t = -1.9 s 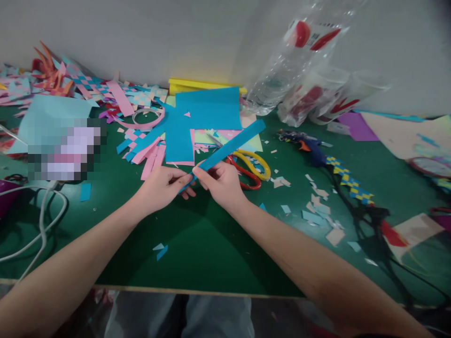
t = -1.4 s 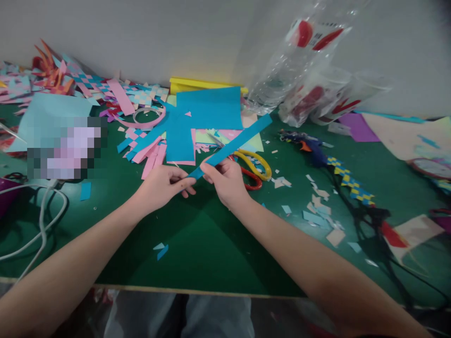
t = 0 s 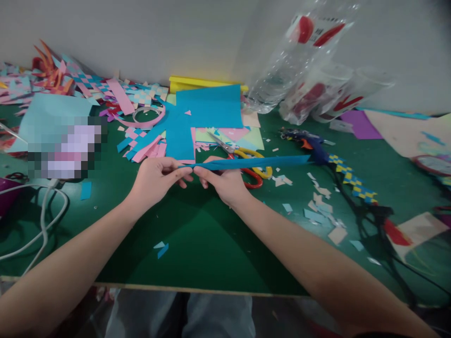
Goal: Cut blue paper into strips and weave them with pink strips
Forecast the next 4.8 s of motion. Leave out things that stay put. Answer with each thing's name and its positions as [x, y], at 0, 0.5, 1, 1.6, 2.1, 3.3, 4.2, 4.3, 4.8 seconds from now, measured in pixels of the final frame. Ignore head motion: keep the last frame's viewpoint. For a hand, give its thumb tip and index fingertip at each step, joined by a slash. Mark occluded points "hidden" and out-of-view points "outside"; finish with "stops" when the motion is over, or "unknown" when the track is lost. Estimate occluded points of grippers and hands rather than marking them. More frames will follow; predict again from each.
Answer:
long folded blue paper strip: [245, 163] [246, 163] [236, 151] [225, 152] [231, 149] [212, 157] [228, 150] [216, 151] [174, 141]
left hand: [192, 169]/[188, 178] [194, 169]/[190, 181] [189, 166]/[188, 175] [191, 168]/[187, 167] [194, 172]/[192, 184] [194, 175]/[184, 186] [188, 164]/[184, 174] [182, 157]/[178, 170] [131, 121]/[133, 144]
right hand: [193, 168]/[202, 176] [194, 167]/[202, 176] [203, 154]/[204, 171] [203, 156]/[206, 172] [198, 159]/[211, 180] [222, 142]/[216, 158] [216, 144]/[219, 169] [221, 140]/[224, 167] [216, 144]/[219, 159]

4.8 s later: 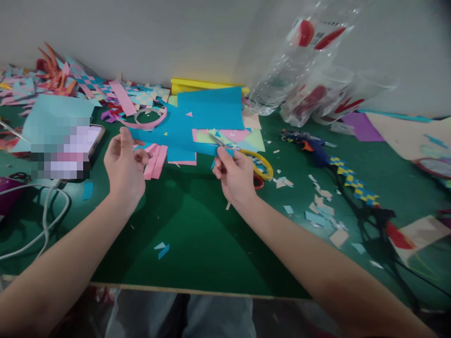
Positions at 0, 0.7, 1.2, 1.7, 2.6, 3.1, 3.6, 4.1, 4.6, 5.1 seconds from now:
long folded blue paper strip: [176, 143] [146, 149] [142, 150] [141, 148] [128, 164] [133, 172] [127, 166] [129, 159] [130, 155] [130, 154]
red and yellow scissors: [251, 159] [251, 159] [235, 159] [237, 158] [220, 166] stops
left hand: [134, 122]/[135, 145] [186, 160]/[182, 161] [179, 154]/[181, 165] [180, 155]/[182, 162] [183, 160]/[183, 156] [187, 170]/[193, 162] [183, 169]/[189, 162] [185, 167]/[189, 161] stops
right hand: [217, 145]/[220, 161] [232, 141]/[225, 145] [234, 170]/[244, 163] [235, 166]/[245, 163] [217, 186]/[227, 155] [217, 188]/[226, 159] [220, 187]/[226, 160] [220, 187]/[224, 160] stops

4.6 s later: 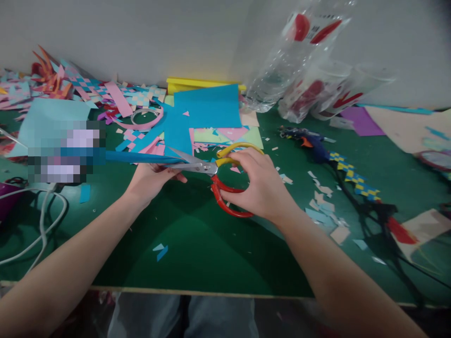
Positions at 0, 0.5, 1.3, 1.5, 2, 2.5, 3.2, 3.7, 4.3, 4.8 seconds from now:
long folded blue paper strip: [125, 157] [125, 156] [131, 156] [136, 156] [144, 149] [157, 149] [172, 155] [176, 162] [186, 156] [177, 173]
red and yellow scissors: [216, 169] [216, 169] [216, 167] [227, 156] [235, 149] [239, 150] stops
left hand: [185, 165]/[185, 161] [184, 165]/[184, 162] [188, 165]/[187, 162] [187, 163]/[186, 160] [183, 157]/[183, 167] [189, 167]/[183, 184] [196, 180]/[182, 192] [180, 156]/[172, 175] [111, 121]/[120, 134] [194, 184]/[196, 175]
right hand: [219, 186]/[221, 160] [219, 186]/[220, 161] [220, 183]/[219, 163] [224, 175]/[226, 156] [235, 163]/[242, 147] [240, 160]/[245, 152] [218, 172]/[215, 163] [195, 196]/[204, 206] [210, 180]/[215, 190] [215, 178]/[205, 176]

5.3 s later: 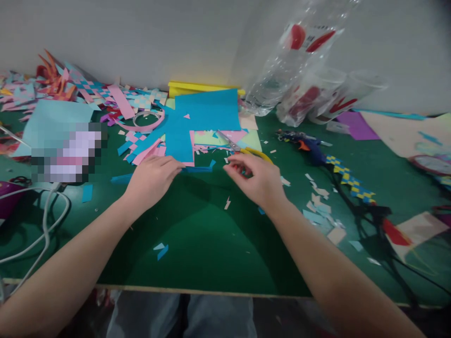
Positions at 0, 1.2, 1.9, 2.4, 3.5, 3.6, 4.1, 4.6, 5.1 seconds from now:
long folded blue paper strip: [163, 173] [161, 132] [159, 152] [169, 158] [192, 192] [188, 194] [177, 196] stops
red and yellow scissors: [241, 152] [250, 138] [246, 142] [249, 143] [255, 142] stops
folded pink paper strips: [157, 152] [157, 152] [157, 152] [157, 152] [157, 152] [157, 152] [160, 165] [155, 163] [165, 164]
left hand: [179, 169]/[183, 168] [162, 147]/[172, 157] [141, 135]/[139, 142] [161, 150]/[135, 122] [188, 193]/[189, 187] [191, 197]/[188, 186] [169, 180]/[165, 152] [153, 153]/[152, 146] [166, 164]/[163, 167]
right hand: [226, 167]/[226, 163] [243, 156]/[260, 141] [234, 160]/[254, 141] [238, 158]/[258, 141] [243, 154]/[261, 141] stops

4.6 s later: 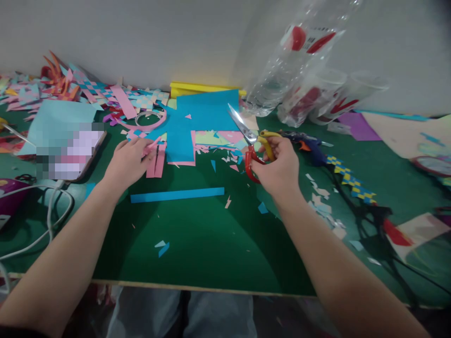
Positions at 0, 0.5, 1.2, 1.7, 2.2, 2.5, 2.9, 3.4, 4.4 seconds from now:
folded pink paper strips: [156, 161] [167, 162] [184, 156] stops
folded pink paper strip: hidden hidden [151, 149] [158, 128] [182, 147] [176, 174] stops
left hand: [155, 151]/[154, 145] [168, 163]/[164, 166] [149, 156]/[145, 149] [156, 145]/[152, 134] [175, 157]/[172, 143] [161, 162]/[157, 139] [142, 153]/[136, 137] [150, 153]/[140, 137] [147, 151]/[143, 148]

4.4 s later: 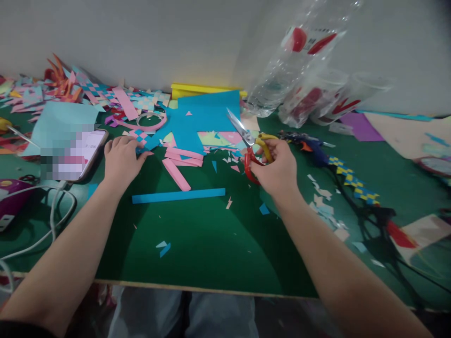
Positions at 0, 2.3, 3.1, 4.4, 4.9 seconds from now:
red and yellow scissors: [253, 145] [250, 146] [244, 154] stops
pink and blue woven paper piece: [141, 142] hidden [198, 166] [197, 177] [200, 175]
blue paper strip: [154, 141] hidden [134, 131] [128, 131] [144, 133]
right hand: [243, 158]/[258, 144] [242, 160]/[259, 144] [226, 164]/[217, 161] [218, 175]/[211, 173] [220, 175]/[211, 177]

